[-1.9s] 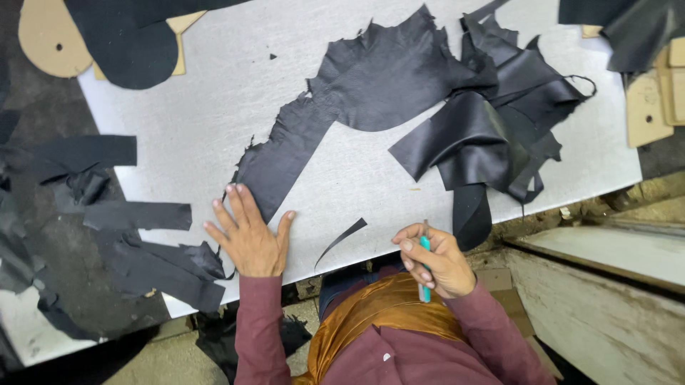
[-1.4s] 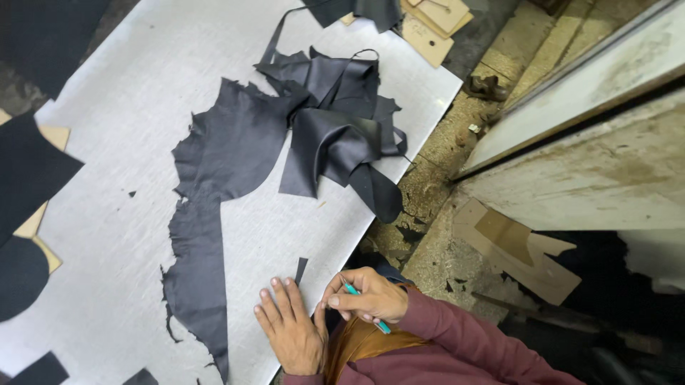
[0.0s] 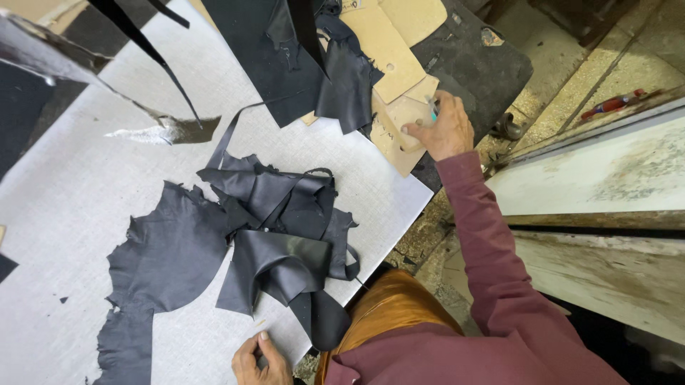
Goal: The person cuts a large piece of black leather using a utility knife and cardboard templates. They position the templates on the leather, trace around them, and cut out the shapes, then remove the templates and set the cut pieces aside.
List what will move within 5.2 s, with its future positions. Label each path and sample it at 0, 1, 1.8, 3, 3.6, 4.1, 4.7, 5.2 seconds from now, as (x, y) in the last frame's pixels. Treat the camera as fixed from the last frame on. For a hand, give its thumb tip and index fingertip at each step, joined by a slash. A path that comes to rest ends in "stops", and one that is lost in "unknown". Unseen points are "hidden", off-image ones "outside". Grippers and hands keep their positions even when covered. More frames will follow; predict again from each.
teal utility knife: (432, 110) (384, 263) (380, 266) (384, 266) (380, 262) (390, 277) (405, 257) (406, 229)
large black leather piece: (177, 248) (177, 248) (177, 248) (177, 248) (177, 248) (177, 248) (177, 248) (199, 258)
narrow cardboard template with hole: (398, 137) (351, 209) (346, 207) (348, 217) (344, 214) (354, 223) (369, 197) (362, 179)
left hand: (264, 334)/(260, 337) outside outside outside outside (298, 372)/(281, 361) (319, 346)/(305, 333) outside
right hand: (408, 131)/(439, 97) (356, 244)/(359, 232) (353, 244)/(361, 235) (357, 244)/(365, 235) (356, 240)/(363, 228) (369, 255)/(374, 241) (383, 231)/(386, 220) (380, 210)/(386, 199)

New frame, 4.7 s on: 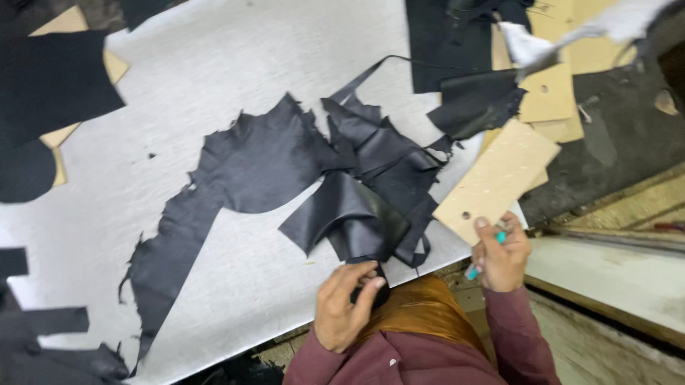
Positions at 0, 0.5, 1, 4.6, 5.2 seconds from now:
teal utility knife: (487, 253) (497, 231) (394, 247) outside hidden
large black leather piece: (268, 160) (283, 157) (276, 161) (250, 202) (206, 237)
narrow cardboard template with hole: (497, 181) (500, 159) (491, 178) stops
wide rounded rectangular cardboard template: (601, 45) (601, 45) (601, 45) (669, 25) hidden
left hand: (376, 282)/(370, 265) (164, 277)/(127, 276) (151, 261)/(139, 266) (267, 229)/(209, 198) (317, 299)/(266, 261)
right hand: (481, 220)/(487, 211) (484, 201)/(492, 193) (375, 244)/(392, 226) (662, 70)/outside unknown

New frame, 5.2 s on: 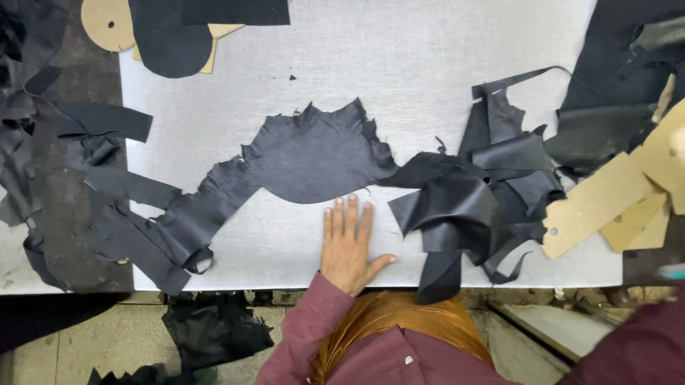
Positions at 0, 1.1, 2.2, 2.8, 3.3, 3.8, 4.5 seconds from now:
teal utility knife: hidden (364, 219) (399, 170) (380, 119) (366, 210) (371, 216) (373, 223)
large black leather piece: (319, 158) (319, 158) (332, 159) (330, 158) (302, 155) stops
left hand: (396, 257)/(366, 203) (282, 188)/(259, 178) (344, 190)/(313, 138) (342, 191)/(317, 141) (270, 192)/(257, 167) (266, 205)/(246, 172) (268, 204)/(247, 173)

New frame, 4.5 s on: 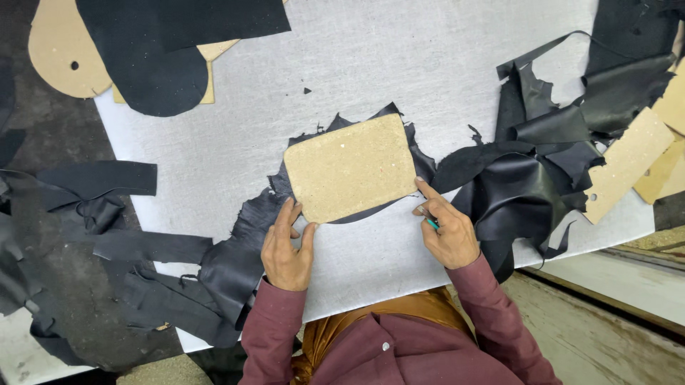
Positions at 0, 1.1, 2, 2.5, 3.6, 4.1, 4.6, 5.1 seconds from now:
teal utility knife: (430, 221) (427, 220) (375, 185) (375, 182) (377, 185) stops
large black leather piece: (359, 171) (359, 171) (356, 169) (358, 166) (359, 155) (351, 160) (352, 163) (360, 166)
left hand: (312, 225)/(287, 198) (293, 215)/(279, 199) (293, 141)/(288, 136) (291, 143)/(296, 138) (324, 124)/(316, 123) (292, 138)/(287, 134) (286, 146)/(279, 146) (293, 190)/(285, 167)
right hand: (430, 221)/(423, 213) (418, 213)/(412, 193) (357, 173)/(337, 153) (358, 171)/(340, 155) (336, 190)/(333, 158) (331, 198)/(335, 159) stops

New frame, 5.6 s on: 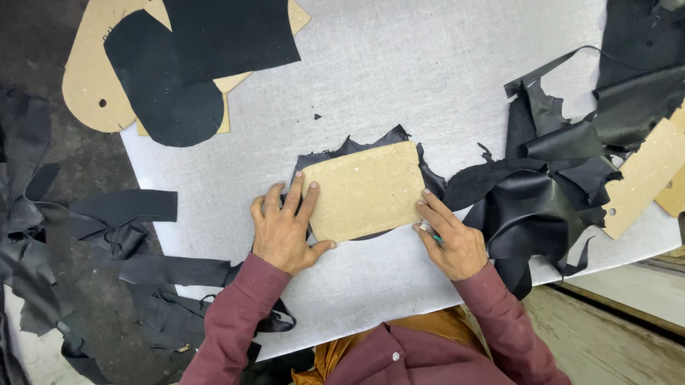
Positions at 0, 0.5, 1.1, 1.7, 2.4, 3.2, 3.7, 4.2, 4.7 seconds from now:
teal utility knife: (431, 234) (431, 228) (352, 209) (358, 206) (385, 217) (429, 224) stops
left hand: (330, 247)/(311, 185) (314, 234)/(306, 189) (308, 243)/(308, 236) (293, 237)/(296, 238) (309, 222)/(304, 195) (316, 236)/(299, 191) (319, 243)/(308, 207) (316, 239)/(306, 218) (313, 237)/(306, 221)
right hand: (417, 228)/(418, 204) (421, 221)/(417, 203) (321, 216)/(315, 189) (319, 215)/(315, 185) (369, 220)/(375, 193) (418, 219)/(420, 197) stops

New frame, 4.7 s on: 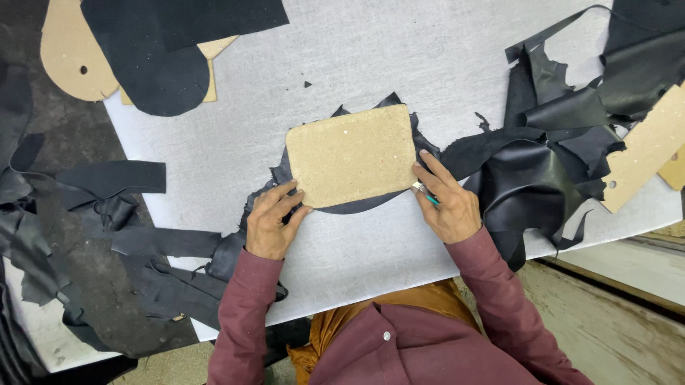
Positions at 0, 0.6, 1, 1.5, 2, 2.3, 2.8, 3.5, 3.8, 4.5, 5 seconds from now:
teal utility knife: (427, 195) (427, 194) (459, 204) (455, 198) (421, 134) (422, 130) (442, 224) (359, 102) (362, 111) (478, 97) (475, 210)
left hand: (309, 210)/(302, 194) (311, 210)/(303, 194) (316, 209)/(306, 191) (368, 210)/(352, 173) (392, 190)/(389, 129) (389, 186)/(393, 124) (391, 189)/(388, 126) (381, 197)/(360, 156) (379, 195)/(357, 160) (374, 194)/(354, 145) (359, 185)/(353, 142)
right hand: (418, 190)/(416, 167) (418, 190)/(418, 166) (444, 194)/(455, 168) (446, 201)/(456, 183) (415, 139)/(424, 122) (416, 138)/(421, 115) (441, 234)/(443, 215) (321, 126)/(306, 117) (321, 133)/(306, 117) (482, 102)/(477, 91) (463, 206)/(468, 193)

